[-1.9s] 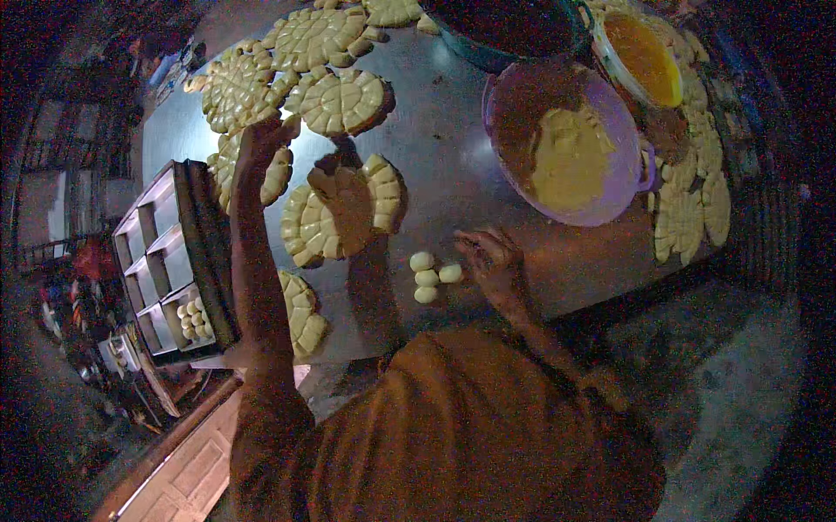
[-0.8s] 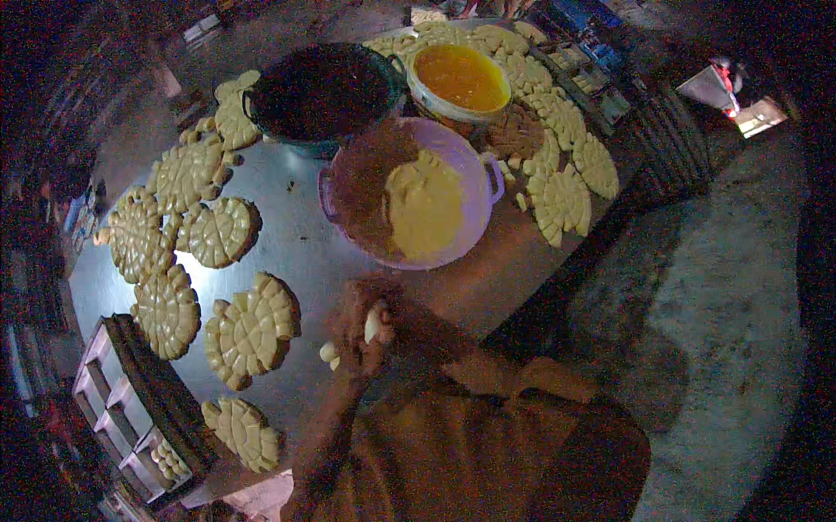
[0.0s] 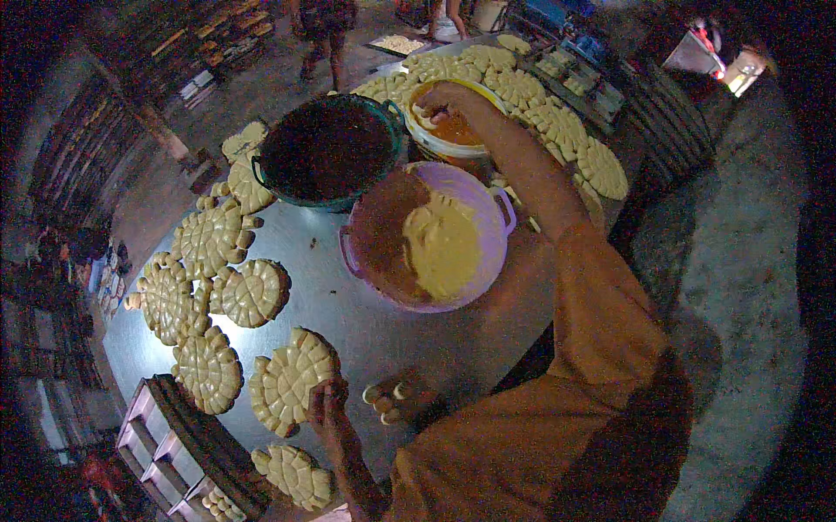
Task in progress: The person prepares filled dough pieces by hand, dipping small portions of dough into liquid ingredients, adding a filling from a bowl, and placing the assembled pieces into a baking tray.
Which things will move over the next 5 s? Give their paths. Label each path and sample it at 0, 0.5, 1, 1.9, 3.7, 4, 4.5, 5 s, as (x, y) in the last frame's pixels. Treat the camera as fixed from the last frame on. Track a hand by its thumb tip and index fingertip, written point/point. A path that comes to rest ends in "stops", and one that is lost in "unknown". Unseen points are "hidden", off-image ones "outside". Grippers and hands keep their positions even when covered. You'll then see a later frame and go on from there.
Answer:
small dough piece with orange filling: (425, 117) (419, 117) (380, 187) (350, 387) (365, 403) (368, 395) (389, 408) (407, 398)
left hand: (330, 387)/(337, 385) (328, 385)/(334, 383) (351, 374)/(362, 362) (356, 389)/(342, 382) (359, 399)/(357, 385) (368, 397)/(366, 394) (387, 409)/(358, 381) (259, 341)/(257, 338)
right hand: (415, 103)/(414, 103) (420, 110)/(415, 105) (401, 192)/(373, 156) (396, 392)/(362, 397) (373, 398)/(357, 391) (378, 390)/(372, 382) (407, 400)/(400, 392) (422, 400)/(411, 394)

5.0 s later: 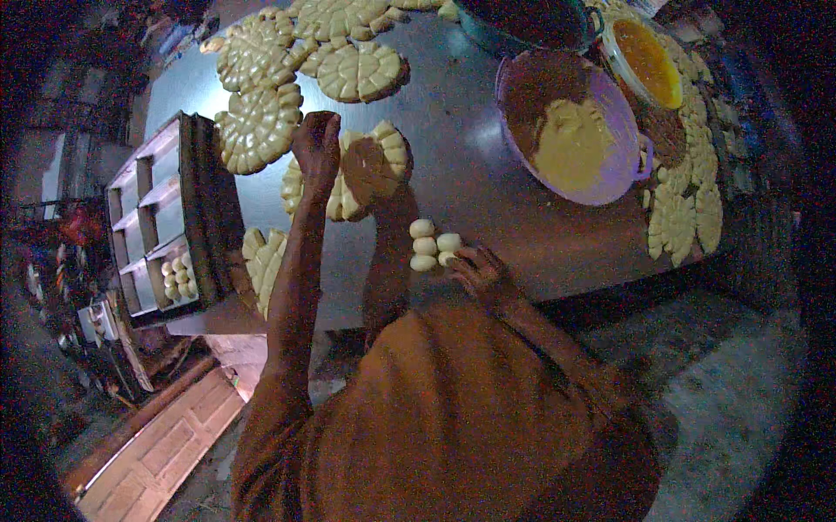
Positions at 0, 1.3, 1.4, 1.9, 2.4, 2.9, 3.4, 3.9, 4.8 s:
small dough piece with orange filling: hidden (470, 158) (501, 148) (618, 119) (623, 71) (631, 75) (508, 137) (438, 193) (413, 245)
left hand: (335, 118)/(332, 116) (470, 175)/(449, 155) (526, 210)/(507, 185) (489, 169)/(498, 157) (342, 196)/(349, 200) (368, 194)/(376, 197) (460, 186)/(480, 182) (428, 198)/(432, 195) (411, 228)/(418, 207)
right hand: (457, 271)/(452, 257) (482, 189)/(473, 164) (504, 273)/(474, 252) (619, 149)/(614, 123) (628, 69)/(620, 60) (629, 73)/(622, 63) (529, 153)/(522, 90) (467, 209)/(456, 170) (455, 252)/(428, 229)

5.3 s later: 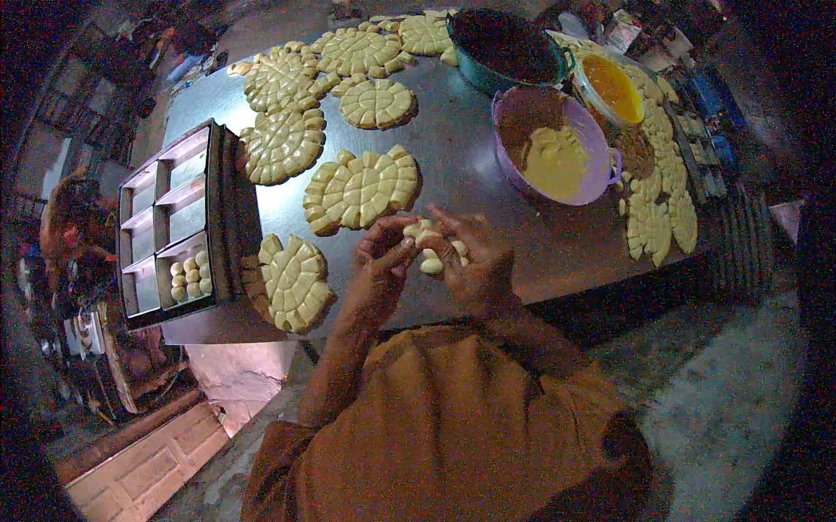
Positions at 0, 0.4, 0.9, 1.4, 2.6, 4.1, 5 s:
small dough piece with orange filling: (419, 235) (385, 259) (411, 259) (420, 243) (451, 230) stops
left hand: (411, 241)/(411, 222) (387, 251)/(391, 239) (408, 257)/(417, 252) (436, 250)/(432, 246) (407, 252)/(406, 242) (361, 273)/(362, 267) (295, 175)/(296, 178)
right hand: (428, 240)/(430, 218) (405, 266)/(405, 251) (424, 258)/(415, 246) (447, 245)/(443, 246) (456, 234)/(455, 230) (497, 221)/(496, 215) (510, 206)/(510, 201)

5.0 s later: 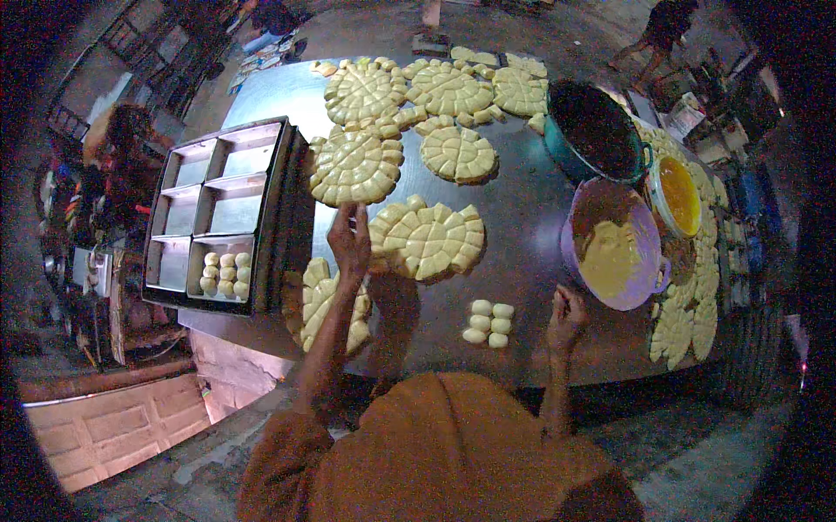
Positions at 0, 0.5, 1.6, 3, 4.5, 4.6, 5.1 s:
small dough piece with dark filling: hidden hidden (417, 112) (450, 298) hidden (499, 296) (576, 144)
small dough piece with dark filling: hidden hidden (415, 117) (529, 255) (524, 262) stops
small plain dough piece: hidden hidden (417, 110) (517, 245) stops
left hand: (363, 208)/(363, 210) (412, 144)/(416, 132) (415, 133)/(421, 112) (435, 267)/(474, 273) (509, 327)/(516, 305) (509, 307)/(517, 297) (408, 246)/(412, 249)
right hand: (561, 294)/(561, 288) (561, 299)/(559, 295) (543, 283)/(544, 274) (526, 281)/(526, 262) (510, 300)/(504, 284) (521, 291)/(515, 275) (572, 137)/(564, 132)

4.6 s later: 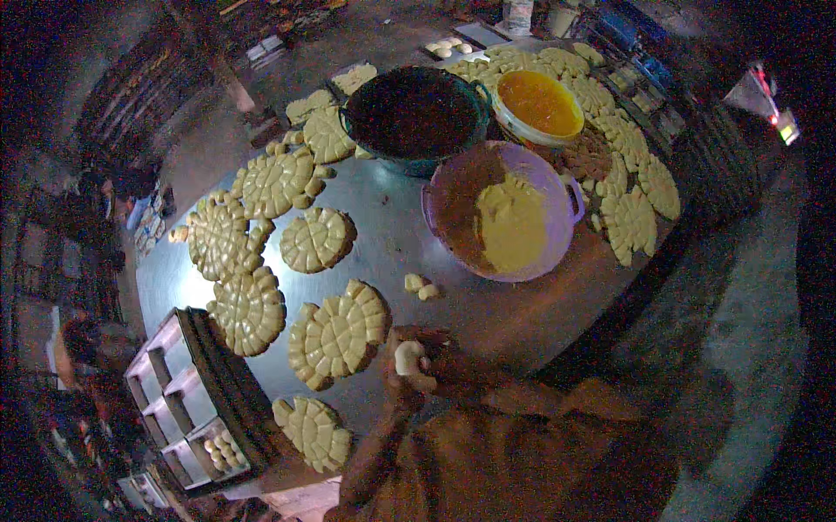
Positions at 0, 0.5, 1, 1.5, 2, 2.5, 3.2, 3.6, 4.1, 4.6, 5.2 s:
small dough piece with dark filling: (410, 358) (411, 138) (397, 159) (389, 145) (369, 320) (386, 363) (400, 409) (370, 393) (364, 384) (382, 376) (419, 371)
left hand: (424, 362)/(430, 343) (318, 360)/(326, 357) (315, 368)/(321, 365) (313, 367)/(319, 364) (382, 338)/(391, 328) (366, 380)/(381, 355) (390, 399)/(394, 380) (354, 376)/(361, 356) (363, 384)/(360, 361) (378, 370)/(383, 354) (420, 368)/(405, 352)
right hand: (427, 339)/(413, 329) (401, 136)/(392, 137) (384, 153)/(380, 156) (390, 149)/(373, 147) (386, 330)/(355, 279) (410, 354)/(392, 324) (413, 388)/(399, 380) (387, 391)/(359, 390) (379, 373)/(374, 361) (403, 379)/(388, 371) (429, 357)/(425, 342)

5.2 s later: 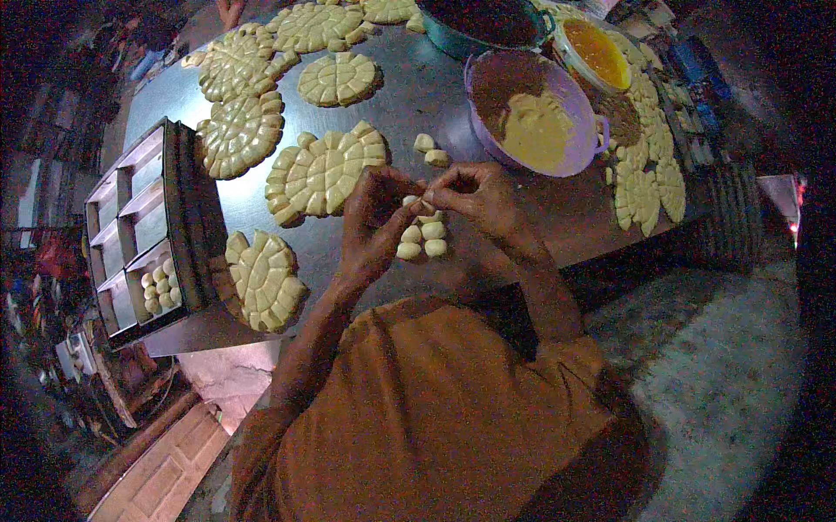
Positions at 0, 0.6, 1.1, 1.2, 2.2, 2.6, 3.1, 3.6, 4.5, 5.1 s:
small dough piece with dark filling: (418, 202) (455, 230) (458, 230) (458, 230) (458, 230) (458, 230) (458, 230) (458, 230) (458, 230) hidden
small dough piece with dark filling: (436, 158) (436, 158) (435, 169) (422, 188) (478, 11) (470, 52) (457, 24) (393, 158) (381, 207) (371, 187)
left hand: (418, 203)/(407, 181) (360, 194)/(351, 158) (355, 192)/(353, 178) (360, 192)/(358, 181) (379, 171)/(382, 166) (341, 187)/(347, 185) (360, 179)/(365, 176) (374, 171)/(393, 166) (365, 202)/(372, 199) (361, 194)/(364, 181)
right hand: (428, 200)/(426, 188) (466, 239)/(458, 230) (433, 176)/(433, 167) (426, 194)/(424, 184) (479, 27)/(469, 22) (458, 48)/(459, 50) (461, 25)/(445, 7) (408, 165)/(398, 118) (406, 204)/(396, 187) (379, 206)/(379, 178)

